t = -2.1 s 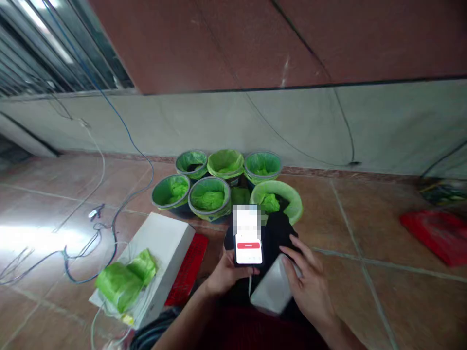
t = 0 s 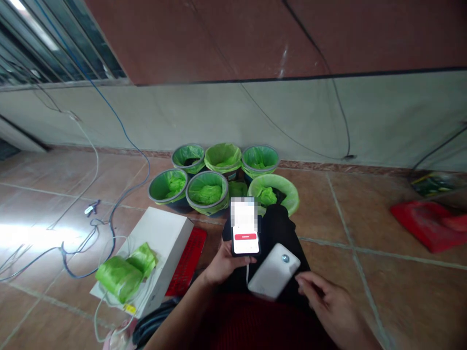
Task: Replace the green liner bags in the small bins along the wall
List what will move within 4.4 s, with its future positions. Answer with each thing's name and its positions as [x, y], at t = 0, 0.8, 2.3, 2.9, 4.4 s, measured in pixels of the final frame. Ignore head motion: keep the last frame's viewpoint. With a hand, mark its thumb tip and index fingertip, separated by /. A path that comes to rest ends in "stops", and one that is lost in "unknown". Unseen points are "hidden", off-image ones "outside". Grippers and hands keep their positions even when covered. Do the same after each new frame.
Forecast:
black smartphone with lit screen: [244, 227] [243, 228] [189, 235] [142, 253] [162, 247]
white power bank: [274, 271] [265, 266] [229, 241] [183, 233] [195, 227]
left hand: [253, 262]/[253, 251] [252, 265]/[253, 251] [204, 261]/[208, 252] [163, 268]/[165, 255] [179, 265]/[180, 254]
right hand: [299, 281]/[293, 286] [269, 283]/[271, 282] [230, 258]/[231, 239] [183, 246]/[188, 232] [194, 239]/[198, 227]

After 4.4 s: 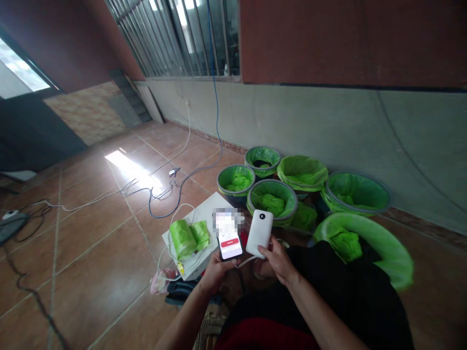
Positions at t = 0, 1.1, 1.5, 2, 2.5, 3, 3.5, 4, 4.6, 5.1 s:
black smartphone with lit screen: [228, 236] [229, 235] [228, 233] [222, 229] [214, 222] [213, 222] [213, 222] stops
white power bank: [260, 233] [259, 234] [259, 234] [249, 231] [236, 220] [231, 220] stops
left hand: [240, 263]/[241, 252] [240, 262]/[241, 249] [239, 260]/[238, 249] [231, 250]/[228, 239] [223, 237]/[217, 226] [221, 237]/[215, 227] [223, 238]/[218, 229] [219, 240]/[212, 233] [216, 244]/[212, 235] [216, 244]/[208, 231]
right hand: [257, 245]/[259, 234] [257, 246]/[260, 234] [256, 247]/[259, 235] [248, 241]/[251, 229] [237, 227]/[238, 218] [235, 224]/[237, 213] [238, 226]/[239, 214] [236, 226]/[236, 217] [240, 228]/[241, 223] [244, 225]/[244, 223]

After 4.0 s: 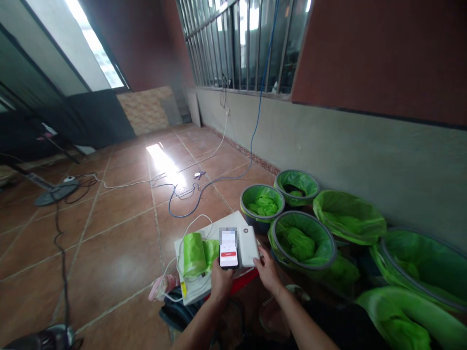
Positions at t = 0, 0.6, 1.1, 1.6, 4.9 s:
left hand: [233, 270]/[227, 258] [230, 274]/[227, 262] [230, 274]/[224, 255] [233, 267]/[222, 249] unknown
right hand: [256, 259]/[257, 247] [260, 263]/[262, 255] [267, 264]/[266, 258] [333, 298]/[319, 285] unknown

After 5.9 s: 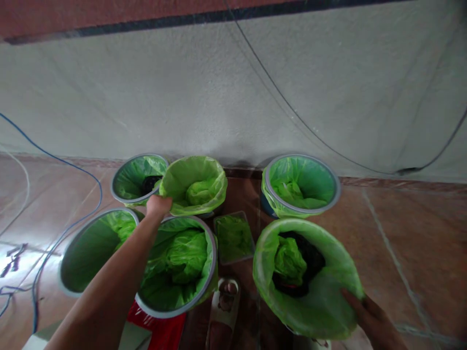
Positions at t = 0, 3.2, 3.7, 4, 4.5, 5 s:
light grey round bin: [307, 281] [296, 298] stops
green drawstring liner bag: [306, 275] [301, 277] [317, 284] [306, 283] [304, 281] [304, 293]
left hand: [171, 201]/[169, 204] [243, 254]/[246, 266] [271, 256]/[262, 234] [264, 231]/[259, 240] [268, 234]/[269, 225] [258, 265]/[254, 260]
right hand: [341, 294]/[336, 290] [368, 306]/[357, 315] [399, 298]/[379, 292] [373, 252]/[357, 265] [337, 244]/[328, 241] [369, 311]/[360, 311]

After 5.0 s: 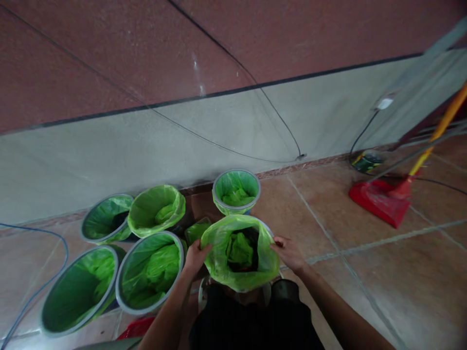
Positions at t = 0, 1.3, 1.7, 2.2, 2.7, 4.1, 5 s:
green drawstring liner bag: [240, 252] [241, 247] [241, 246] [249, 243] stops
left hand: [211, 247]/[209, 246] [206, 244]/[208, 249] [204, 222]/[206, 223] [226, 239]/[219, 237] [226, 243]/[227, 244] [208, 242]/[204, 243] [206, 240]/[207, 238]
right hand: [270, 245]/[270, 248] [254, 221]/[249, 223] [273, 226]/[269, 228] [277, 246]/[274, 248] [276, 235]/[275, 239] [277, 234]/[286, 225] [250, 265]/[244, 251]

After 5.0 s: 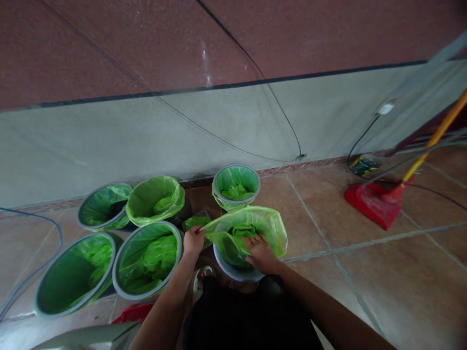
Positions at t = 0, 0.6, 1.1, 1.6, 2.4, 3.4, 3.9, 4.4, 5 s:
green drawstring liner bag: [247, 233] [248, 242] [250, 236] [246, 256] [240, 259] [246, 259] [241, 251] [243, 256] [242, 255]
left hand: [205, 230]/[206, 228] [205, 234]/[207, 233] [207, 236]/[210, 237] [223, 214]/[225, 215] [237, 213]/[240, 213] [258, 244]/[260, 249] [242, 217]/[245, 225] [242, 227]/[254, 226] [244, 219]/[250, 218]
right hand: [247, 256]/[241, 243] [279, 249]/[275, 243] [286, 233]/[283, 240] [263, 204]/[259, 208] [231, 231]/[229, 220] [245, 195]/[243, 193] [248, 220]/[250, 229] [247, 225]/[239, 222] [244, 220]/[243, 222]

